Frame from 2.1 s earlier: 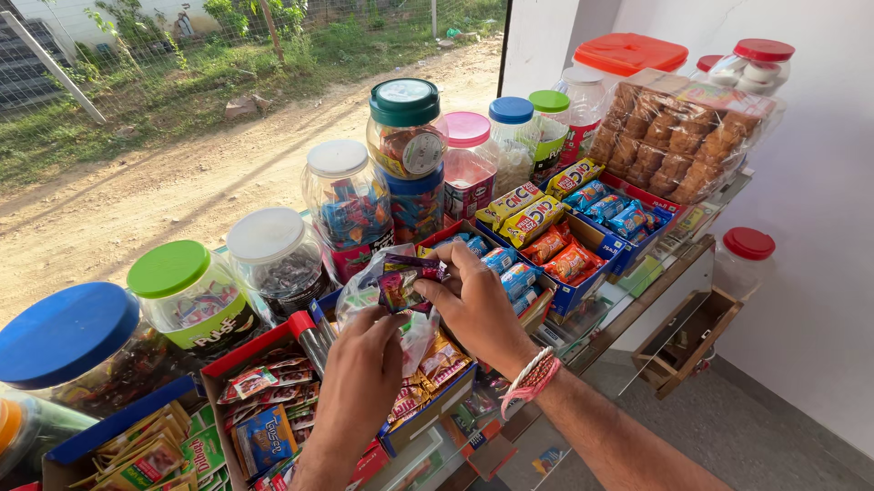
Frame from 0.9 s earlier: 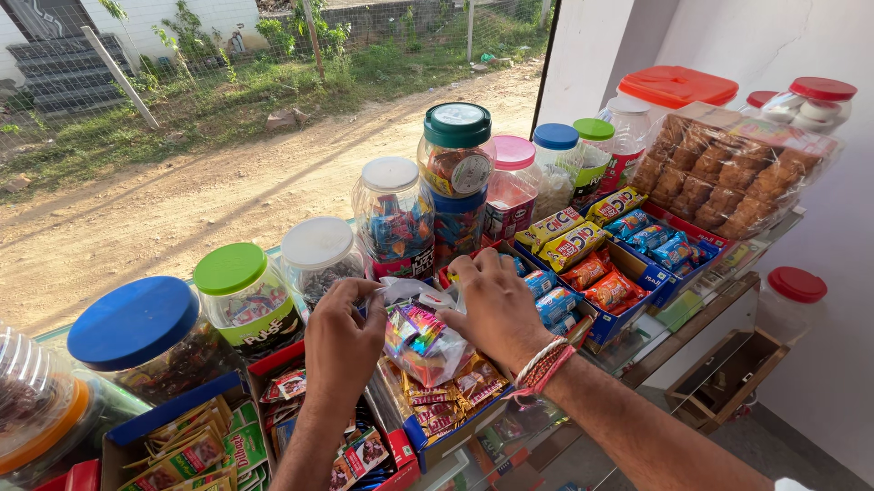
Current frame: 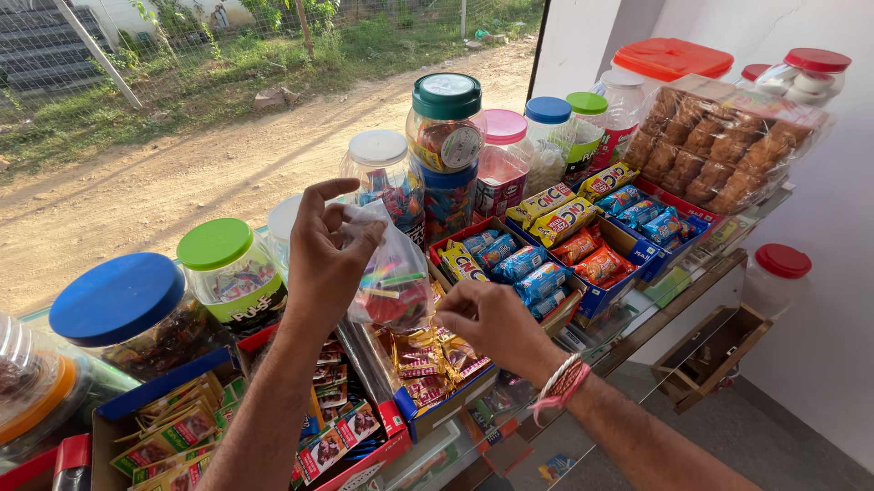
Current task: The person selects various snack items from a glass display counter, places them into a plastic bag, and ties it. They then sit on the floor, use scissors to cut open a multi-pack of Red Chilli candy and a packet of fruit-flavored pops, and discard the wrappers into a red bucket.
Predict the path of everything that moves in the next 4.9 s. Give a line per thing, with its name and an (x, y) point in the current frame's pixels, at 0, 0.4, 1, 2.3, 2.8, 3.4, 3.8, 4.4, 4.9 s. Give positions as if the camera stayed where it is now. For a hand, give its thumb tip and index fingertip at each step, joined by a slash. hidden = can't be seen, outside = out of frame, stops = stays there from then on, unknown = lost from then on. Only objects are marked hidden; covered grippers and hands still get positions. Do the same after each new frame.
clear plastic bag of snacks: (389, 278) (393, 276) (381, 277) (422, 316) (402, 312) (405, 323) (395, 326) (406, 309) (415, 294)
gold and maroon candy packets: (444, 352) (421, 352) (449, 351) (495, 299) (413, 242) (405, 282) (389, 317) (412, 303) (426, 302)
left hand: (382, 224)/(355, 186) (380, 221)/(353, 184) (372, 226)/(340, 182) (424, 279)/(417, 242) (364, 271)/(364, 242) (370, 286)/(384, 253) (364, 285)/(377, 251) (362, 268)/(371, 244) (355, 229)/(359, 220)
right hand: (441, 321)/(446, 313) (425, 380)/(414, 341) (459, 356)/(461, 346) (505, 302)/(501, 282) (427, 247)/(430, 228) (411, 297)/(412, 265) (393, 321)/(403, 299) (448, 334)/(466, 305) (461, 259)/(457, 248)

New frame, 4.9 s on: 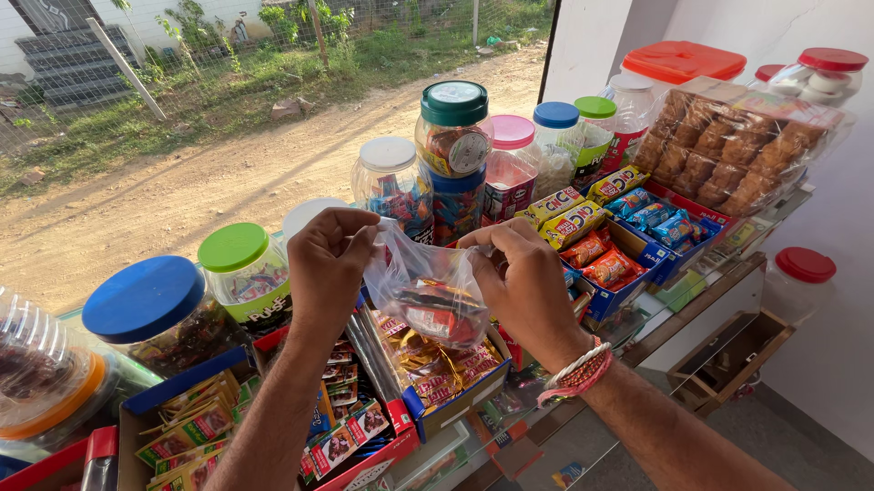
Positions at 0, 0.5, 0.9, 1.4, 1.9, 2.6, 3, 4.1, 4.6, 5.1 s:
clear plastic bag of snacks: (427, 292) (420, 319) (428, 318) (431, 321) (437, 311) stops
left hand: (370, 228)/(374, 219) (397, 267)/(391, 243) (392, 268)/(388, 246) (400, 276)/(397, 253) (401, 273)/(398, 255) (366, 270)/(359, 256) (452, 236)/(440, 221) (585, 161)/(568, 134) (561, 172)/(549, 132) (543, 151)/(545, 118)
right hand: (472, 256)/(468, 245) (435, 296)/(459, 298) (471, 295)/(461, 285) (474, 299)/(469, 281) (480, 242)/(511, 211) (534, 182)/(550, 137) (573, 178)/(587, 138) (625, 109)/(626, 82) (617, 108)/(611, 83) (606, 120)/(593, 93)

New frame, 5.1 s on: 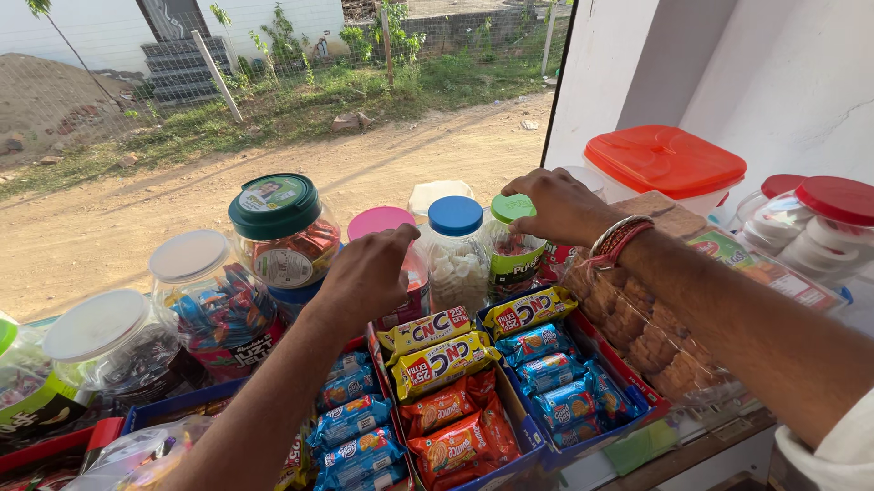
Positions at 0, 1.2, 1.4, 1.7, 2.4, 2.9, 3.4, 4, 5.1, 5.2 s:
left hand: (397, 276)/(411, 232) (199, 458)/(201, 400) outside/(82, 445) outside outside outside outside outside outside outside
right hand: (515, 234)/(508, 194) (226, 386)/(182, 324) (123, 423)/(83, 357) outside outside outside outside outside outside outside

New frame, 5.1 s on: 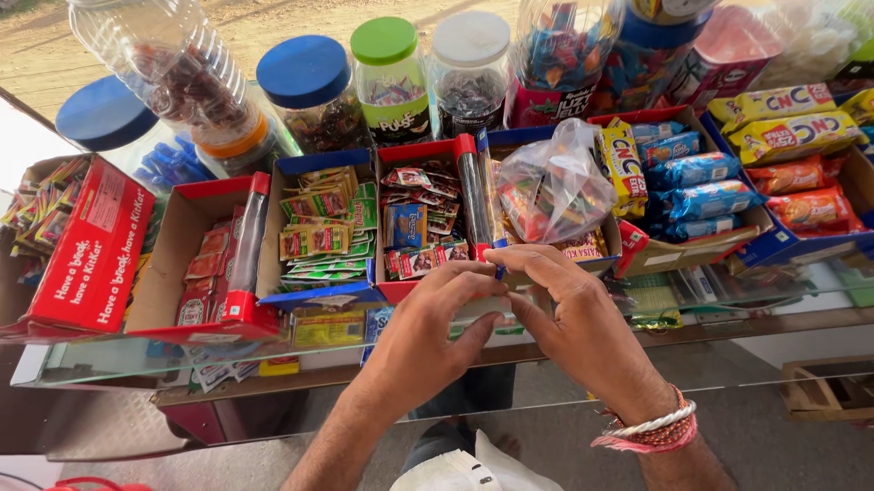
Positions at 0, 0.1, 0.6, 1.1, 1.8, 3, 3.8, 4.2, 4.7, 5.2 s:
light blue plastic basket: hidden hidden hidden (171, 357) (230, 355) (579, 455) (575, 385) (559, 422) outside (328, 464)
folded yellow Maggi sachets: hidden hidden hidden hidden hidden (568, 426) (568, 423) (538, 482) outside (327, 445)
left hand: (496, 323)/(498, 289) (505, 352)/(506, 310) (470, 400)/(485, 361) (305, 442)/(312, 404) (241, 348)/(251, 349) (487, 418)/(494, 409) (482, 372)/(477, 366) (472, 394)/(457, 395) (422, 432)/(414, 433) (308, 439)/(304, 451)
right hand: (509, 301)/(494, 253) (510, 319)/(493, 273) (480, 369)/(469, 321) (314, 424)/(308, 382) (252, 443)/(264, 401) outside/(672, 435) (616, 465)/(647, 449) outside outside (361, 481)/(378, 421)

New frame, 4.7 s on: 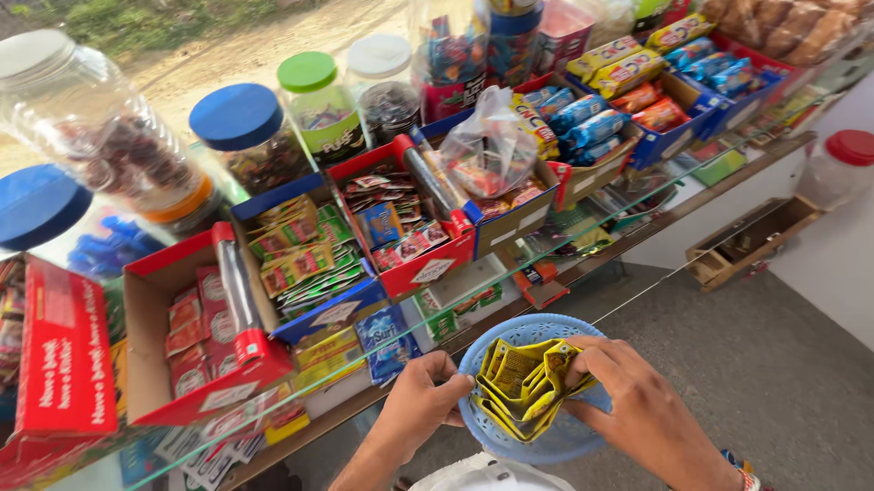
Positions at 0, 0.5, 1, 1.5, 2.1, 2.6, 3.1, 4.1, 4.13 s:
light blue plastic basket: (537, 387) (404, 443) (312, 399) (298, 377) (303, 367) stops
folded yellow Maggi sachets: (524, 386) (395, 430) (305, 405) (296, 374) (301, 365) stops
strip of yellow Everest sachets: (287, 424) (287, 424) (287, 424) (287, 424) (287, 424) (288, 425) (289, 449) (483, 429) (489, 423)
left hand: (470, 378)/(463, 385) (362, 457)/(361, 472) (308, 441)/(319, 444) (304, 397)/(309, 387) (276, 437)/(274, 443) (274, 436)/(276, 444) (289, 467)/(289, 490) (421, 411)/(435, 405) (433, 407)/(447, 398)
right hand: (566, 405)/(578, 370) (436, 449)/(430, 387) (357, 460)/(335, 407) (340, 423)/(322, 380) (320, 459)/(315, 423) (315, 460)/(319, 432) (305, 434)/(312, 447) (523, 418)/(514, 418) (536, 423)/(527, 419)

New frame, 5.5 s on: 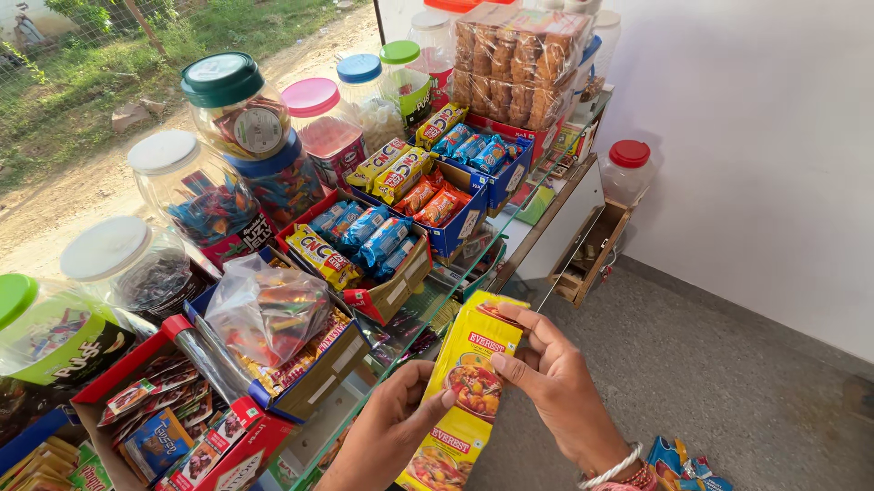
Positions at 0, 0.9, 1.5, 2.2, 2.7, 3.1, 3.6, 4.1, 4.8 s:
strip of yellow Everest sachets: (468, 389) (382, 378) (387, 360) (363, 405) (384, 394) (426, 353) (454, 353) (499, 294) (452, 348)
left hand: (452, 391)/(457, 378) (391, 351)/(403, 337) (389, 343)/(387, 356) (379, 357)/(388, 373) (380, 385)/(369, 389) (381, 392)/(384, 381) (410, 364)/(379, 368) (421, 277)/(444, 284) (476, 279)/(490, 286)
right hand: (494, 355)/(497, 311) (437, 326)/(439, 283) (436, 331)/(446, 278) (403, 373)/(429, 369) (431, 350)/(449, 348) (521, 286)/(538, 283) (563, 258)/(550, 268) (629, 271)/(623, 285) (510, 310)/(490, 268)

